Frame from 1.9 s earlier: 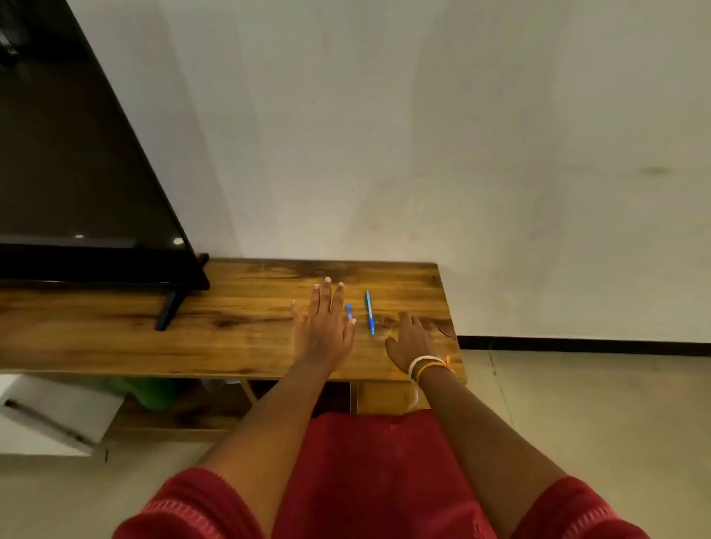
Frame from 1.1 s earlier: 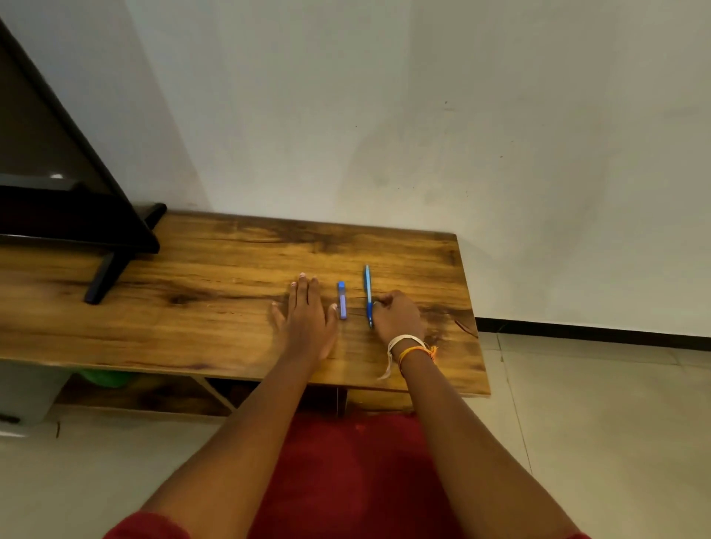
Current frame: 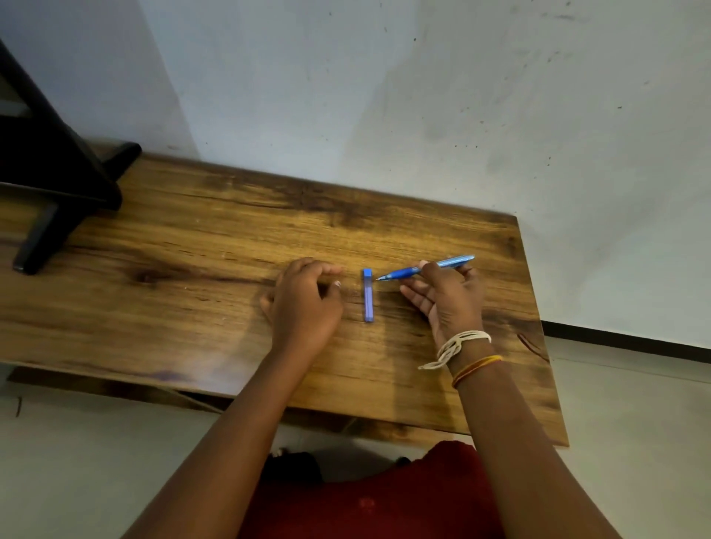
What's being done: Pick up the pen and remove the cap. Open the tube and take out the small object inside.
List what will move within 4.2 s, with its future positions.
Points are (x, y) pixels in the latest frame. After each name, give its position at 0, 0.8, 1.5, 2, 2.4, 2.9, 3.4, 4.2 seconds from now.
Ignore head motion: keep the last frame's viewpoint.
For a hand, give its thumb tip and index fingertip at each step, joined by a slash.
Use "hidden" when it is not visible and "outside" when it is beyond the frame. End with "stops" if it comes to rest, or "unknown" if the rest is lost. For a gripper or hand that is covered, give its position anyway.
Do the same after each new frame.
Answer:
blue mechanical pencil: (425, 268) (351, 243) (323, 250) (316, 248) (328, 249) (329, 251) (327, 249) (333, 251)
small translucent pencil end cap: (469, 258) (400, 257) (377, 259) (401, 263) (419, 266) (439, 270) stops
tiny white pencil eraser: hidden hidden (366, 257) (356, 257) (354, 259) (357, 265) (381, 259) (458, 277)
left hand: (336, 281)/(343, 268) (334, 240)/(339, 242) (327, 240)/(338, 243) (320, 238)/(329, 242) (328, 237)/(340, 243) stops
right hand: (418, 262)/(443, 256) (379, 258)/(383, 247) (379, 262)/(379, 257) (449, 271)/(452, 262) (439, 266)/(448, 255) (361, 269)/(358, 260) (383, 262)/(383, 261) (466, 273)/(466, 268)

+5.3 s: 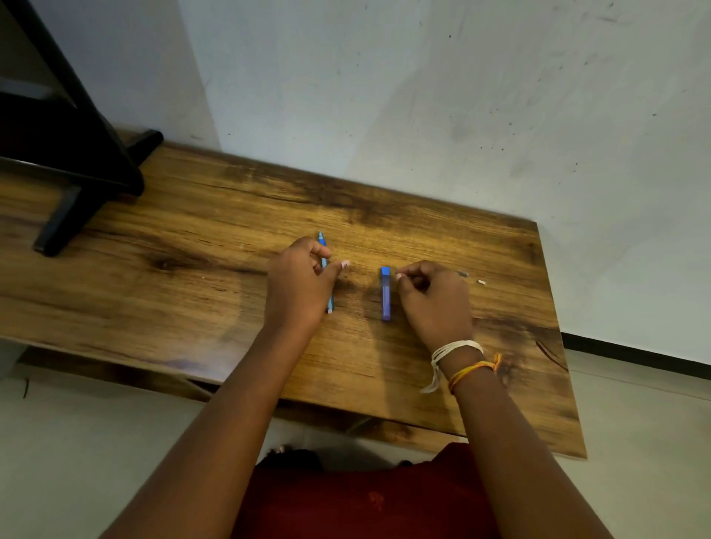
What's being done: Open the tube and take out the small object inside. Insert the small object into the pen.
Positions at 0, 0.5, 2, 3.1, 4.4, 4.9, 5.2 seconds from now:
translucent purple lead tube: (386, 297) (406, 301) (383, 256) (394, 248) (403, 288) stops
small blue tube cap: (384, 271) (398, 276) hidden hidden (434, 291) stops
left hand: (345, 257)/(331, 254) (373, 256)/(376, 259) (397, 257)/(404, 258) (398, 251)/(402, 246) (407, 280)/(401, 291) (343, 267)/(312, 268) (347, 266)/(340, 285)
right hand: (401, 274)/(395, 273) (395, 291)/(401, 282) (429, 272)/(429, 277) (418, 276)/(404, 274) (454, 271)/(456, 261) (419, 262)/(419, 262) (412, 264)/(410, 267)

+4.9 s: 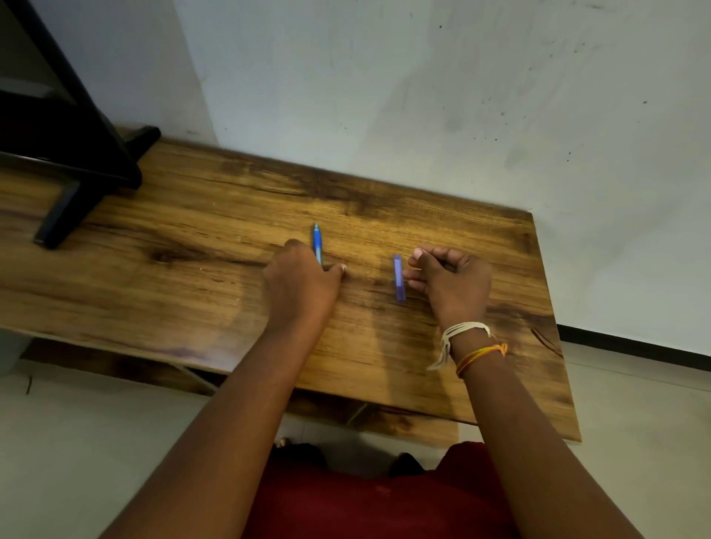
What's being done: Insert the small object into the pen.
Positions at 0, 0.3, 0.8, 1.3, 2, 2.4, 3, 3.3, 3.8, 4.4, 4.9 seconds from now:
blue mechanical pencil: (319, 260) (337, 261) (379, 236) (383, 235) (390, 238) (398, 232) (389, 232) (394, 227) (407, 239) (418, 246) (418, 244)
left hand: (341, 257)/(311, 259) (345, 256)/(338, 275) (387, 233)/(392, 238) (392, 232)/(396, 240) (398, 234)/(402, 242) (398, 228)/(404, 232) (385, 225)/(399, 227) (397, 231)/(401, 225) (413, 226)/(412, 223) (417, 245)/(419, 237) (417, 247)/(415, 233)
right hand: (416, 252)/(416, 250) (409, 254)/(408, 256) (430, 241)/(445, 223) (418, 244)/(444, 222) (405, 247)/(432, 199) (422, 241)/(448, 203) (474, 275)/(465, 267) (470, 265)/(471, 254) (486, 269)/(486, 270) (455, 221)/(462, 213) (454, 224)/(455, 211)

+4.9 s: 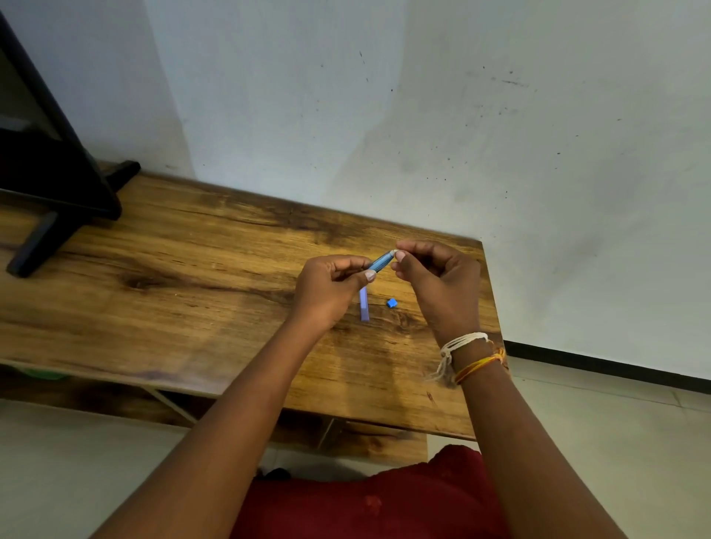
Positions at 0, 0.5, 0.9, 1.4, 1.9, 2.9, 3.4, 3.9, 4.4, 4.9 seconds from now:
blue mechanical pencil: (370, 270) (362, 272) (372, 278) (370, 279) (364, 276) (368, 278) (371, 277) (400, 267) (417, 273) (441, 268)
small translucent pencil end cap: hidden hidden hidden hidden (396, 258) (392, 258) (388, 251) (427, 231) (430, 229) (456, 221)
left hand: (371, 273)/(370, 260) (364, 271)/(363, 256) (372, 276)/(378, 271) (368, 278)/(377, 267) (361, 276)/(371, 264) (368, 277)/(371, 263) (371, 277)/(374, 262) (380, 278)/(371, 262) (356, 277)/(364, 273) (355, 272)/(365, 273)
right hand: (401, 253)/(399, 241) (398, 263)/(389, 253) (426, 277)/(426, 255) (414, 291)/(415, 284) (399, 264)/(401, 257) (398, 258)/(392, 245) (393, 255)/(386, 241) (407, 246)/(399, 253) (419, 249)/(418, 231) (447, 236)/(431, 231)

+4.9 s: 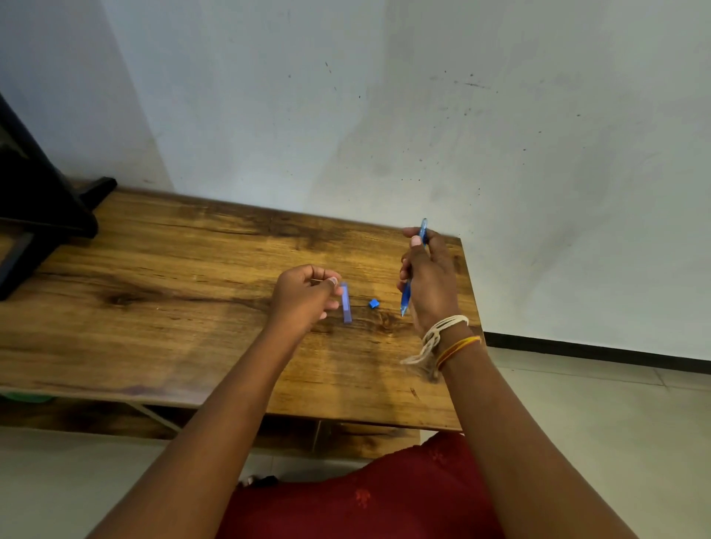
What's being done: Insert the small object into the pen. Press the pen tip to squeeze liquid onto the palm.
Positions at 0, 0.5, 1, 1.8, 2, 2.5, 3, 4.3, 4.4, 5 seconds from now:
small translucent pencil end cap: (424, 222) (422, 222) (429, 225) (442, 230) (439, 231) (433, 231) (426, 231) (446, 236) (448, 238) (459, 242)
left hand: (331, 276)/(341, 278) (333, 274)/(342, 276) (332, 276)/(342, 278) (331, 281)/(342, 282) (330, 281)/(341, 282) (327, 280)/(337, 283) (326, 284)/(335, 286) (343, 268)/(375, 294) stops
right hand: (417, 238)/(402, 233) (402, 247)/(395, 237) (431, 221)/(408, 251) (446, 221)/(426, 259) (440, 222)/(423, 260) (439, 222)/(420, 258) (433, 220)/(412, 257) (449, 227)/(431, 260) (451, 228)/(433, 260) (464, 232)/(443, 258)

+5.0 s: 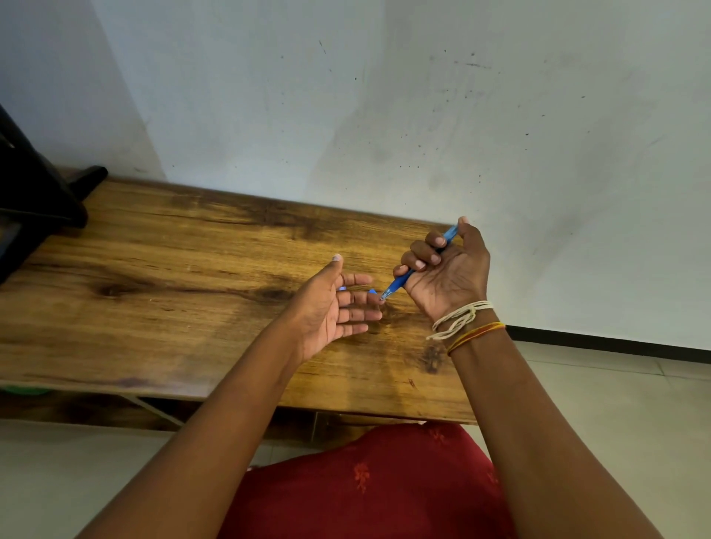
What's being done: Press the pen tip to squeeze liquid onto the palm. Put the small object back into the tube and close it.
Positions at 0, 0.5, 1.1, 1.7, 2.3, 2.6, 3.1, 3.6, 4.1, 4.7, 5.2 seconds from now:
blue mechanical pencil: (420, 263) (421, 265) (423, 271) (421, 271) (422, 271) (405, 257) (371, 280) (395, 282) (398, 283) (395, 268) (395, 268)
small translucent pencil end cap: (455, 229) (458, 233) (463, 249) (459, 250) (452, 254) (448, 256) hidden hidden hidden hidden hidden
left hand: (341, 256)/(374, 283) (338, 255)/(372, 282) (332, 253)/(366, 279) (327, 252)/(362, 278) (325, 254)/(359, 276) (307, 249)/(340, 259) (309, 246)/(333, 243) (322, 265)/(335, 259) (310, 273)/(321, 264) (339, 287)/(332, 291) (339, 281)/(335, 293)
right hand: (460, 219)/(439, 246) (462, 223)/(444, 250) (466, 240)/(448, 258) (462, 241)/(445, 258) (436, 249)/(434, 249) (413, 248)/(408, 251) (369, 290)/(371, 284) (394, 280)/(398, 282) (394, 277)/(401, 286) (371, 288)/(371, 286) (367, 299)/(368, 294)

